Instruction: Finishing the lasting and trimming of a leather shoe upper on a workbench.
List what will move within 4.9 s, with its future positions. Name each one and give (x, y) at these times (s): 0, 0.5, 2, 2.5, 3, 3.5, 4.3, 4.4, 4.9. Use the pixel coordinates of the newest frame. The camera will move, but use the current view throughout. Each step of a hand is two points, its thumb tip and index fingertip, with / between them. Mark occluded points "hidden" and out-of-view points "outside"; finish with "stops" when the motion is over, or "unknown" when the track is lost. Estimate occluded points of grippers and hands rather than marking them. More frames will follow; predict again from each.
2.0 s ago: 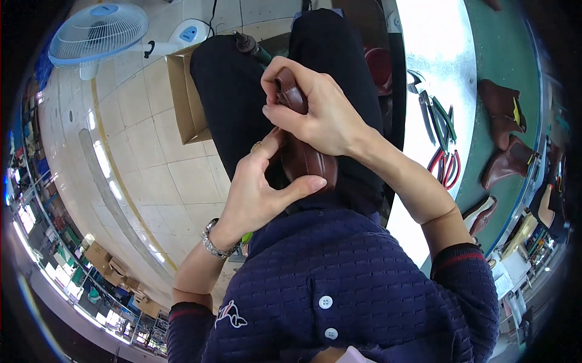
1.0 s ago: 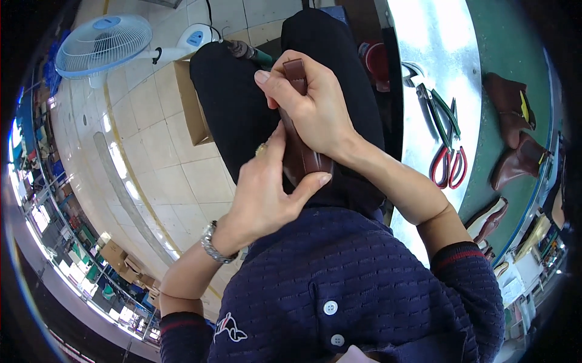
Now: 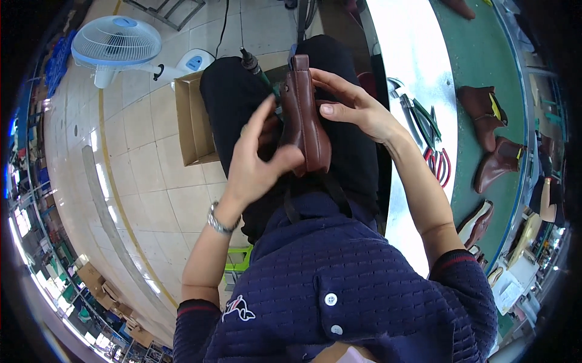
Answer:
brown leather ankle boot: (305, 123) (299, 127) (313, 93) (422, 56) (496, 65) (496, 72) stops
brown leather ankle boot: (482, 113) (482, 113) (482, 113) (482, 113) (482, 113) (485, 128) (427, 105) (381, 89) (333, 70)
left hand: (301, 154)/(270, 100) (300, 101)/(301, 94) (310, 40)/(312, 44) outside (313, 41)/(323, 41) (317, 61)/(327, 60) (382, 154)/(423, 61) (355, 150)/(363, 46) (338, 136)/(322, 50)
right hand: (319, 110)/(306, 73) (303, 127)/(295, 90) (326, 162)/(335, 82) (379, 137)/(385, 93) (479, 55)/(491, 83) (478, 99)/(490, 106) (532, 71)/(518, 83) (469, 27)/(456, 47) (403, 42)/(387, 27)

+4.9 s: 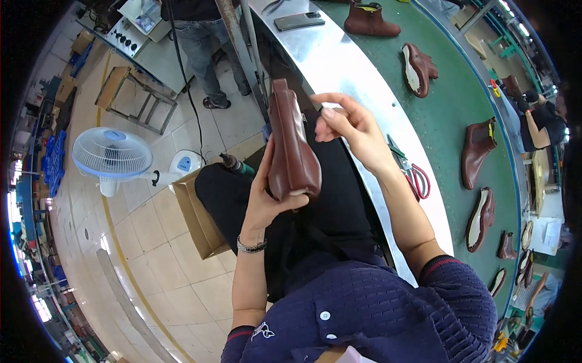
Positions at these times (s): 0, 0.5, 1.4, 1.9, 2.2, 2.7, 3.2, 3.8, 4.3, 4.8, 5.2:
brown leather ankle boot: (292, 150) (361, 136) (367, 90) (363, 91) (377, 88) (399, 95) (463, 81) (463, 143) stops
left hand: (310, 202)/(276, 140) (338, 173)/(330, 135) (381, 125)/(367, 78) (371, 128)/(355, 75) (365, 122)/(378, 70) (397, 99)/(394, 81) (299, 112)/(285, 91) (306, 152)/(301, 138) (307, 157)/(302, 146) (307, 147)/(306, 136) (323, 153)/(324, 142)
right hand: (326, 110)/(314, 101) (374, 179)/(388, 137) (352, 131)/(371, 90) (372, 131)/(375, 90) (398, 90)/(400, 48) (401, 102)/(404, 81) (469, 73)/(477, 73) (460, 108)/(465, 106) (423, 110)/(436, 95) (455, 193)/(457, 186) (425, 142)/(430, 134)

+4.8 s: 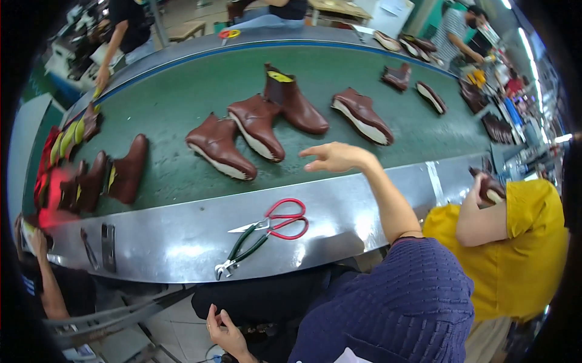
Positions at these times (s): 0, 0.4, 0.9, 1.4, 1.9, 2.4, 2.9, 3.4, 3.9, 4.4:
brown leather ankle boot: (127, 171) (127, 171) (134, 161) (137, 196) outside (245, 350) (246, 351) outside outside outside
green-handled lasting pliers: (240, 251) (240, 251) (240, 251) (240, 251) (240, 251) (240, 251) (240, 251) (232, 249) outside outside
left hand: (222, 312)/(212, 306) (229, 305)/(220, 299) (248, 319)/(240, 316) (241, 333)/(231, 330) (288, 359)/(206, 361) (281, 354)/(232, 359) (281, 358)/(237, 362) outside outside outside
right hand: (308, 171)/(304, 155) (243, 194)/(238, 177) (114, 202)/(111, 192) (107, 181)/(111, 172) outside outside (264, 333)/(226, 332) (247, 242)/(232, 231) (230, 358)/(205, 349) outside/(206, 359)

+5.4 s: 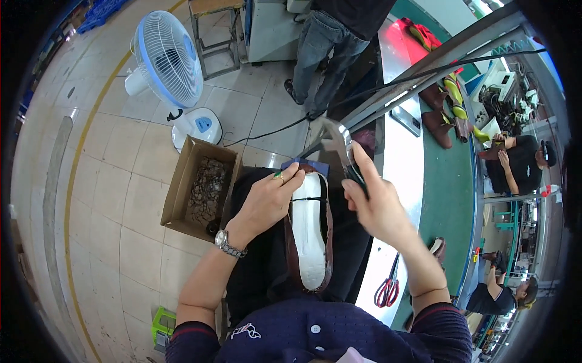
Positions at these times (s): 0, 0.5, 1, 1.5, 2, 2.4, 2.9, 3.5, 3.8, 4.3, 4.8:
brown leather ankle boot: (309, 227) (309, 227) (307, 229) (295, 229) (303, 231) (308, 230) (310, 230) (311, 235) (315, 236) (328, 245) (359, 186)
green-handled lasting pliers: (348, 162) (324, 181) (381, 193) (391, 228) (391, 228) (391, 228) (391, 228) (391, 228) (391, 228) (391, 223) (397, 226)
red-handled scissors: (388, 287) (388, 287) (388, 287) (399, 283) (388, 289) (378, 274) (347, 258) (389, 290) (389, 285) (395, 290) (395, 290)
thin black band: (307, 199) (306, 198) (302, 196) (286, 191) (297, 193) (304, 194) (309, 195) (249, 183) (204, 174) hidden hidden
left hand: (289, 188)/(300, 174) (293, 183)/(296, 175) (289, 180)/(296, 166) (278, 173)/(286, 163) (288, 175)/(292, 165) (301, 223)/(282, 201) (293, 225)/(282, 228) (325, 211)/(325, 205) (196, 185)/(192, 172) (330, 235)/(346, 215) (362, 163)/(357, 154)
right hand: (346, 187)/(352, 145) (334, 200)/(327, 160) (369, 210)/(384, 182) (391, 264)/(399, 261) (379, 292)/(387, 290) (386, 290)/(347, 277) (330, 252)/(337, 277) (394, 282)/(394, 280) (390, 291)/(400, 288) (381, 224)/(399, 220) (394, 222)/(392, 219)

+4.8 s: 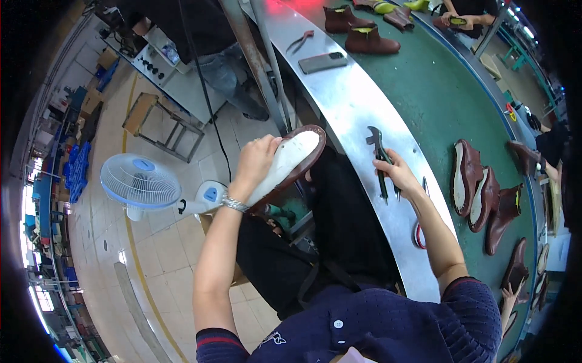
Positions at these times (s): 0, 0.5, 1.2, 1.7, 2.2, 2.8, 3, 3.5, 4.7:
brown leather ankle boot: (286, 167) (278, 179) (276, 182) (270, 184) (273, 178) (275, 178) (274, 183) (275, 182) (263, 184)
green-handled lasting pliers: (382, 161) (324, 152) (320, 156) (288, 133) (320, 151) (319, 134) (318, 151) (314, 188) (276, 167)
left hand: (283, 143)/(281, 138) (301, 190)/(267, 146) (307, 189)/(287, 159) (301, 183)/(282, 158) (310, 183)/(284, 141) (316, 178)/(296, 156) (317, 180)/(299, 162) (273, 172)/(268, 157) (268, 189)/(246, 164)
right hand: (376, 159)/(374, 157) (312, 164)/(300, 152) (332, 166)/(312, 148) (302, 153)/(288, 123) (324, 166)/(315, 139) (320, 153)/(310, 126) (322, 158)/(303, 132) (309, 193)/(297, 178) (290, 181)/(273, 154)

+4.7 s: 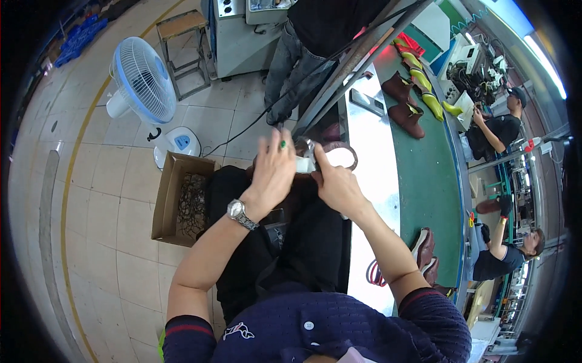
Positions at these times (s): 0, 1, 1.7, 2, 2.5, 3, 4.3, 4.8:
brown leather ankle boot: (305, 162) (299, 193) (272, 209) stops
green-handled lasting pliers: (314, 156) (341, 186) (280, 213) (288, 219) (265, 166) (275, 176) (269, 210) (270, 204)
left hand: (286, 170)/(289, 136) (292, 214)/(254, 162) (260, 222)/(245, 208) (245, 192)/(258, 181) (268, 187)/(261, 171) (269, 198)/(261, 173) (274, 222)/(259, 191) (260, 223)/(262, 205)
right hand: (316, 174)/(317, 144) (339, 195)/(339, 170) (302, 229)/(273, 204) (302, 232)/(276, 207) (284, 174)/(256, 147) (288, 194)/(263, 169) (285, 216)/(254, 196) (289, 218)/(261, 188)

